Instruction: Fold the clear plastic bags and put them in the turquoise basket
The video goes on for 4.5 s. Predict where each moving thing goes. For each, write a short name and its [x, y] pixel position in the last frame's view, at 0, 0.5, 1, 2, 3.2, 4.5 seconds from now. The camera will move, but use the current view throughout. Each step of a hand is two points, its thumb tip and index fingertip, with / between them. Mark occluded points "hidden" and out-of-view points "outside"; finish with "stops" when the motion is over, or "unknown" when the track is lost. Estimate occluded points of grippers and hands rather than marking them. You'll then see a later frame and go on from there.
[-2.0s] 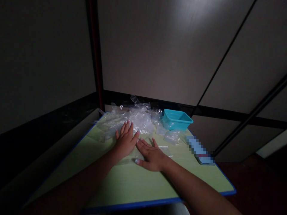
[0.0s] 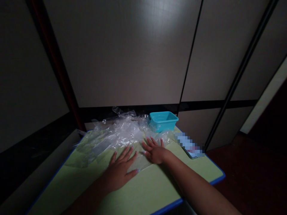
clear plastic bag: [141, 160] [140, 160] [138, 162] [126, 163] stops
left hand: [136, 171]/[139, 154] [135, 171]/[135, 153] [134, 171]/[134, 152] [118, 147]/[114, 138] [118, 166]/[115, 163] [115, 164]/[116, 163]
right hand: [143, 153]/[142, 143] [149, 146]/[149, 134] [144, 170]/[142, 144] [128, 179]/[125, 159] [132, 182]/[127, 160] [130, 177]/[123, 165]

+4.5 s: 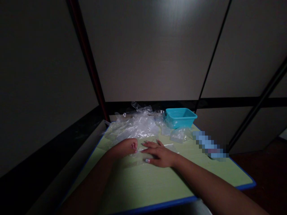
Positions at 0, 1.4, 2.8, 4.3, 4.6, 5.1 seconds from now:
left hand: [135, 151]/[136, 150] [133, 154]/[135, 153] [136, 157]/[132, 152] [132, 161]/[130, 135] stops

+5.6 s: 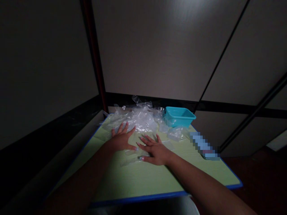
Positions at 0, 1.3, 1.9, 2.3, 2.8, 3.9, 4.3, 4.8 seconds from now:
clear plastic bag: [140, 149] [142, 147] [143, 147] [143, 146] [141, 147] [139, 149] [139, 147] [144, 144]
left hand: [136, 151]/[135, 127] [135, 152]/[134, 128] [134, 152]/[134, 128] [133, 151]/[134, 127] [133, 152]/[134, 128] [134, 142]/[127, 125] [133, 149]/[129, 127] [137, 133]/[136, 130]

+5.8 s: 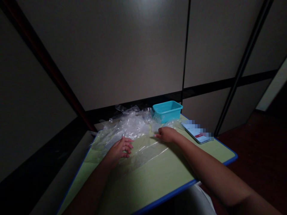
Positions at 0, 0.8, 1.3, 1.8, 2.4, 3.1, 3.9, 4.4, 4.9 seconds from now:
clear plastic bag: [140, 152] [141, 155] [142, 156] [142, 157] [142, 156] [143, 157] [142, 159] [138, 159] [134, 160]
left hand: [126, 136]/[132, 142] [131, 141]/[138, 147] [131, 141]/[139, 148] [133, 143]/[140, 148] [132, 143]/[141, 149] [133, 143]/[143, 149] [134, 142]/[145, 152] [130, 139]/[141, 152] [130, 139]/[137, 151]
right hand: [155, 136]/[160, 136] [158, 138]/[162, 138] [161, 144]/[164, 142] [160, 142]/[162, 144] [159, 137]/[160, 139] [156, 131]/[155, 130] [147, 132]/[146, 128] [149, 129]/[139, 137] [145, 134]/[139, 146]

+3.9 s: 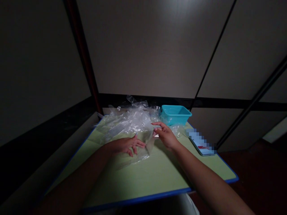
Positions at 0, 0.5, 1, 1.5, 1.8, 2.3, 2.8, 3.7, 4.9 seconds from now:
clear plastic bag: [143, 153] [139, 151] [135, 151] [133, 155] [134, 154] [135, 156] stops
left hand: [139, 135]/[146, 147] [136, 130]/[142, 145] [136, 130]/[139, 144] [138, 134]/[139, 141] [138, 145]/[142, 139] [137, 151]/[143, 135] [139, 148]/[142, 131] [136, 142]/[136, 140] [137, 144]/[135, 144]
right hand: [155, 128]/[152, 125] [155, 126]/[145, 132] [151, 130]/[143, 139] [151, 132]/[141, 139] [150, 132]/[147, 136] [146, 144]/[144, 142] [146, 149]/[144, 148] [150, 150]/[149, 151] [152, 152]/[149, 151]

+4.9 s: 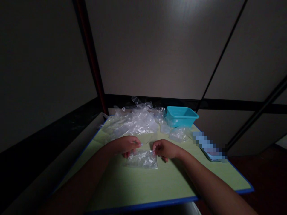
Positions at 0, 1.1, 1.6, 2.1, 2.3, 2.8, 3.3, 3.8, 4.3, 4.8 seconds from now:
left hand: [142, 146]/[140, 146] [137, 154]/[132, 155] [135, 153]/[133, 154] [134, 153]/[133, 153] [134, 153]/[134, 153] [135, 151]/[134, 151] [136, 151]/[134, 150] [133, 151]/[132, 150] stops
right hand: [157, 155]/[154, 154] [155, 154]/[155, 154] [154, 153]/[154, 154] [152, 151]/[151, 151] [151, 152]/[146, 144] [152, 158]/[145, 148] [150, 155]/[146, 148] [151, 159]/[145, 148] [150, 159]/[146, 150] [149, 161]/[147, 160]

